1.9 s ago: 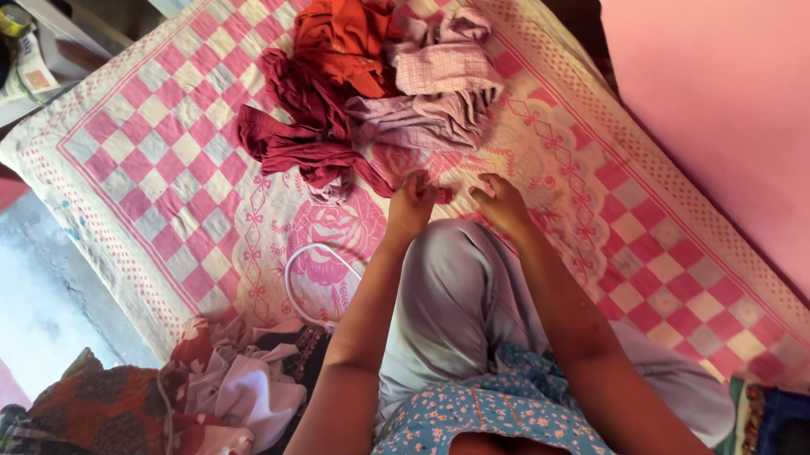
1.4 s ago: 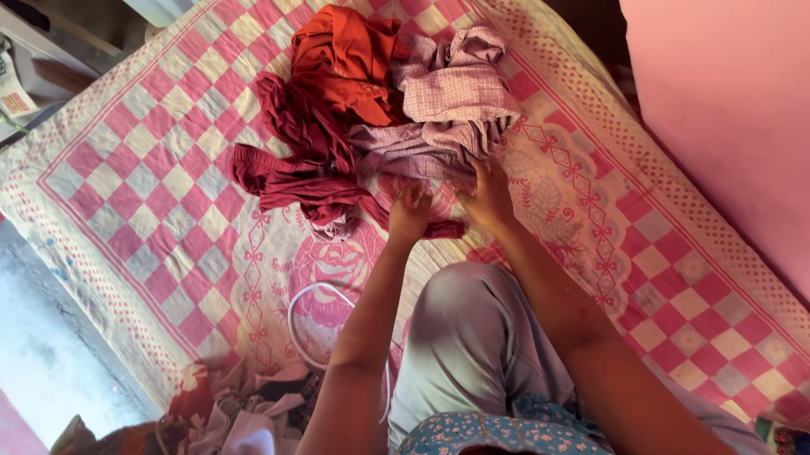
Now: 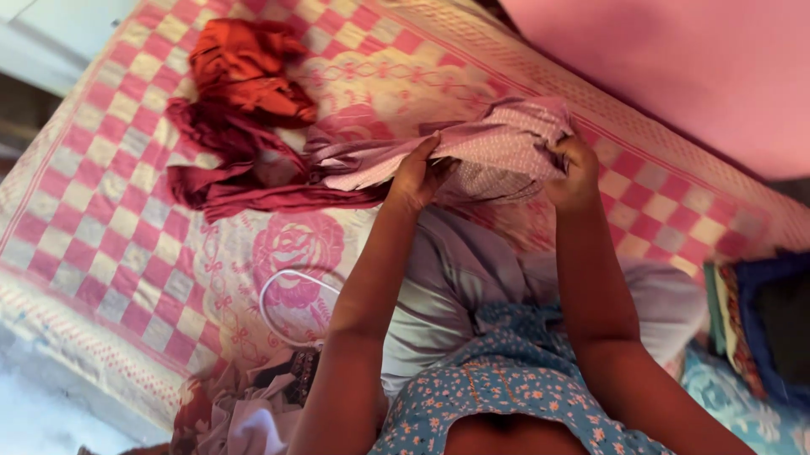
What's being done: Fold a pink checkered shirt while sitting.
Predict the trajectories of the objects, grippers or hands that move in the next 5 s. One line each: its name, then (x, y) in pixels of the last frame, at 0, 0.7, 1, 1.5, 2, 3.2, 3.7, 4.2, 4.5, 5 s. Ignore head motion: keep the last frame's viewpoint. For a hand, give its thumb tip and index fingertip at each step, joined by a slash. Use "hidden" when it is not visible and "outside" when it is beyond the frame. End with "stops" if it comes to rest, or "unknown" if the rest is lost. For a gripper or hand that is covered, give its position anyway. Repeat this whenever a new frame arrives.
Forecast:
pink checkered shirt: (481, 154) (631, 200) (609, 203) (585, 222) (601, 223) (579, 201) (554, 219) (556, 223) (558, 229) (559, 235)
left hand: (435, 136)/(443, 137) (507, 118)/(515, 116) (448, 123)/(457, 120) (433, 147)/(431, 141) (450, 140)/(456, 136) (420, 147)/(417, 145) (477, 185)/(444, 181) (512, 232)/(516, 207) (504, 241)/(512, 230) (516, 197)/(523, 186)
right hand: (557, 145)/(547, 112) (706, 181)/(712, 169) (668, 184)/(669, 187) (626, 199)/(622, 204) (569, 208)/(580, 197) (631, 202)/(633, 197) (556, 214)/(560, 217) (557, 215)/(570, 193) (562, 216)/(567, 207) (542, 228)/(540, 224)

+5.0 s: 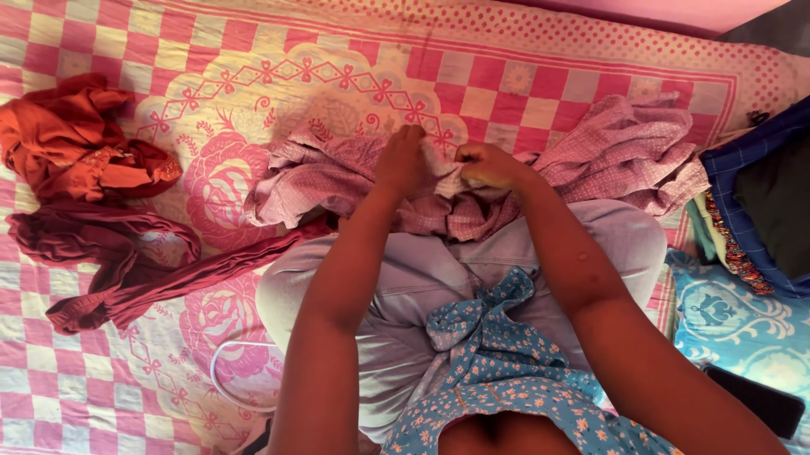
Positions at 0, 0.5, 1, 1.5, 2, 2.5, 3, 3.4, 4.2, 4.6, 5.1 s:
pink checkered shirt: (468, 183) (466, 182) (468, 165) (465, 174) (464, 176) (464, 178) (468, 156) (469, 128) (477, 176) (485, 173) (483, 172)
left hand: (421, 152)/(425, 137) (411, 168)/(412, 161) (393, 137)/(392, 125) (395, 139)/(386, 110) (395, 167)/(392, 156) (429, 151)/(425, 136) (368, 121)/(366, 103) (340, 95)/(340, 71) (399, 173)/(386, 155) (396, 152)/(388, 115) (317, 110)/(315, 113)
right hand: (461, 173)/(458, 169) (463, 173)/(463, 165) (493, 125)/(489, 114) (487, 142)/(479, 134) (462, 167)/(469, 142) (460, 163)/(457, 133) (562, 95)/(564, 88) (551, 83)/(563, 64) (472, 170)/(471, 171) (500, 131)/(495, 111) (501, 133)/(504, 127)

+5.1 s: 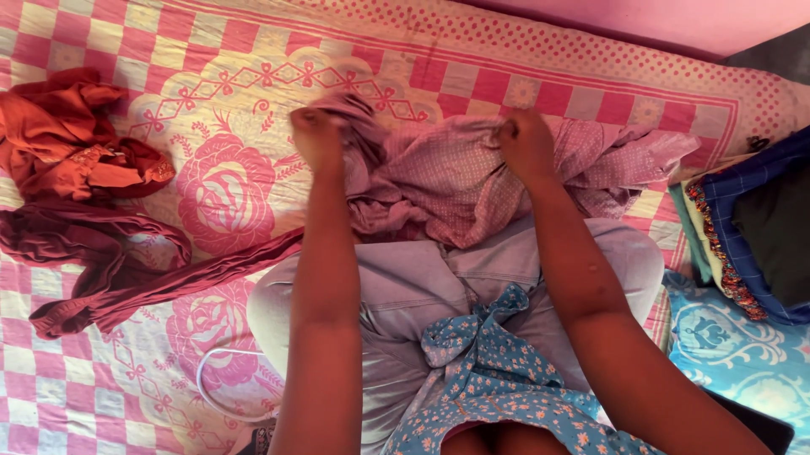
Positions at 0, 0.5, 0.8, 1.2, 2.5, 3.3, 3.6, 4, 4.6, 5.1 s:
pink checkered shirt: (478, 174) (459, 154) (458, 150) (461, 158) (457, 148) (456, 122) (451, 119) (447, 105) (441, 97) (432, 97)
left hand: (312, 107)/(310, 110) (348, 110)/(318, 103) (434, 139)/(425, 97) (427, 149)/(434, 104) (402, 97)/(392, 91) (445, 194)/(446, 176) (429, 185)/(432, 176) (419, 178)/(423, 162) (404, 167)/(402, 157) (338, 146)/(334, 140)
right hand: (497, 136)/(500, 130) (493, 131)/(500, 122) (460, 162)/(467, 154) (452, 177)/(461, 182) (500, 123)/(506, 108) (461, 166)/(457, 154) (456, 196)/(455, 187) (451, 192)/(453, 181) (456, 159)/(452, 150) (463, 149)/(462, 135)

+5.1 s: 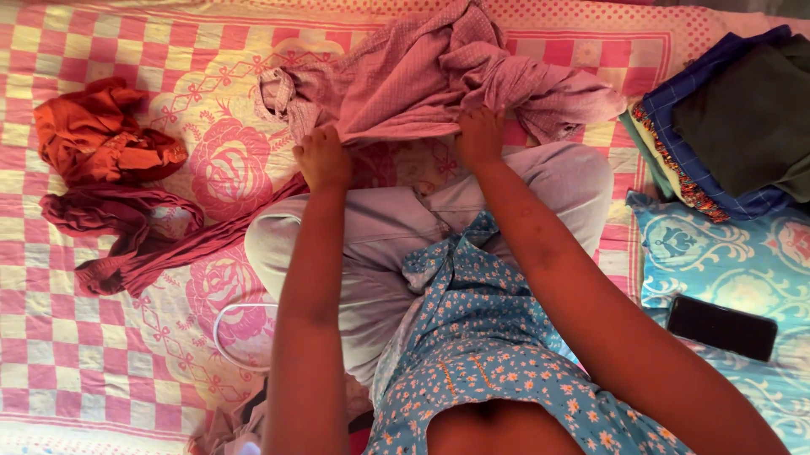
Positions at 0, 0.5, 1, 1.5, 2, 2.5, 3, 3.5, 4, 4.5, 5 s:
pink checkered shirt: (424, 86) (424, 102) (420, 100) (416, 110) (413, 104) (422, 111) (441, 95) (449, 101) (462, 86) (460, 92) (469, 87)
left hand: (340, 143)/(336, 137) (411, 160)/(414, 141) (353, 146)/(351, 129) (431, 167)/(440, 152) (486, 130)/(481, 126) (528, 57)/(530, 40) (568, 22)/outside (544, 146)/(530, 123) (482, 124)/(484, 107) (418, 141)/(412, 110) (339, 101)/(324, 84)
right hand: (461, 133)/(458, 120) (421, 162)/(423, 148) (485, 130)/(482, 125) (461, 159)/(464, 146) (518, 96)/(537, 87) (558, 50)/(564, 39) (564, 60)/(596, 32) (543, 77)/(562, 84) (499, 79)/(543, 35) (428, 120)/(425, 77) (385, 75)/(379, 37)

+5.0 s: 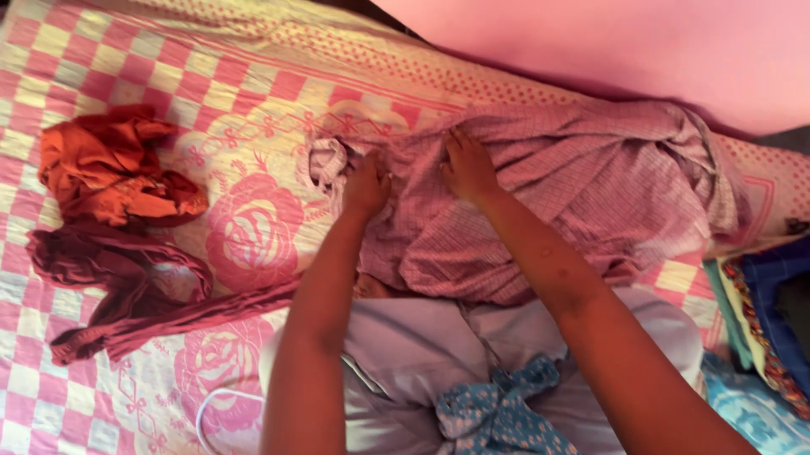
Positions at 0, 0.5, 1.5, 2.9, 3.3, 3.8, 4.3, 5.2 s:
pink checkered shirt: (525, 196) (533, 188) (502, 164) (482, 151) (482, 160) (489, 179) (473, 203) (462, 205)
left hand: (389, 178)/(377, 158) (366, 131)/(353, 113) (303, 188)/(293, 184) (356, 175)/(342, 147) (358, 228)/(358, 176) (381, 225)/(376, 220) (431, 299)/(443, 277) (407, 271)/(413, 262)
right hand: (442, 165)/(445, 130) (437, 121)/(440, 114) (360, 133)/(363, 92) (354, 166)/(350, 135) (384, 222)/(373, 184) (449, 287)/(434, 238) (467, 289)/(468, 274) (592, 269)/(584, 254)

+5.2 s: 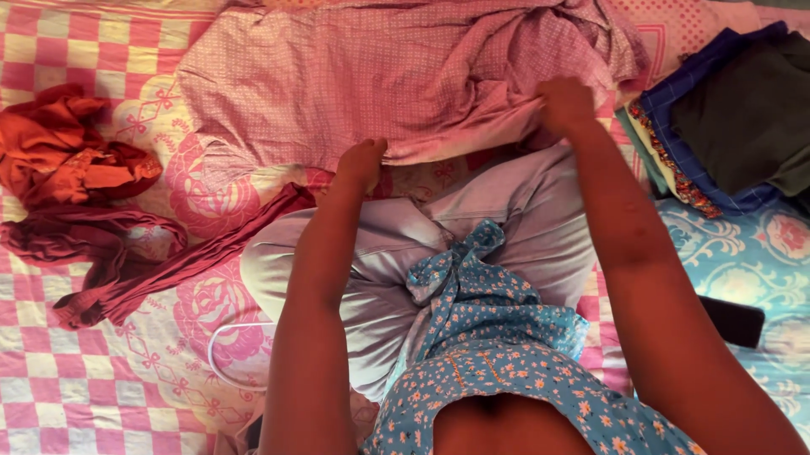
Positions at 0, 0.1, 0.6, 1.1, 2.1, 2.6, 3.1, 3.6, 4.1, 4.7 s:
pink checkered shirt: (411, 78) (411, 80) (409, 84) (411, 84) (429, 81) (407, 87) (382, 96) (374, 102) (371, 113) (381, 115)
left hand: (376, 160)/(379, 151) (379, 162)/(385, 155) (391, 168)/(395, 156) (362, 176)/(364, 170) (306, 140)/(299, 132) (223, 165)/(217, 158) (196, 162)/(182, 149) (209, 159)/(181, 149) (194, 179)/(177, 173) (180, 184)/(164, 212)
right hand: (546, 108)/(536, 97) (571, 113)/(561, 98) (426, 181)/(417, 147) (459, 173)/(459, 173) (392, 143)/(380, 115) (316, 140)/(310, 134) (247, 166)/(226, 136) (216, 151)/(221, 143) (200, 149)/(225, 147) (190, 158)/(201, 141)

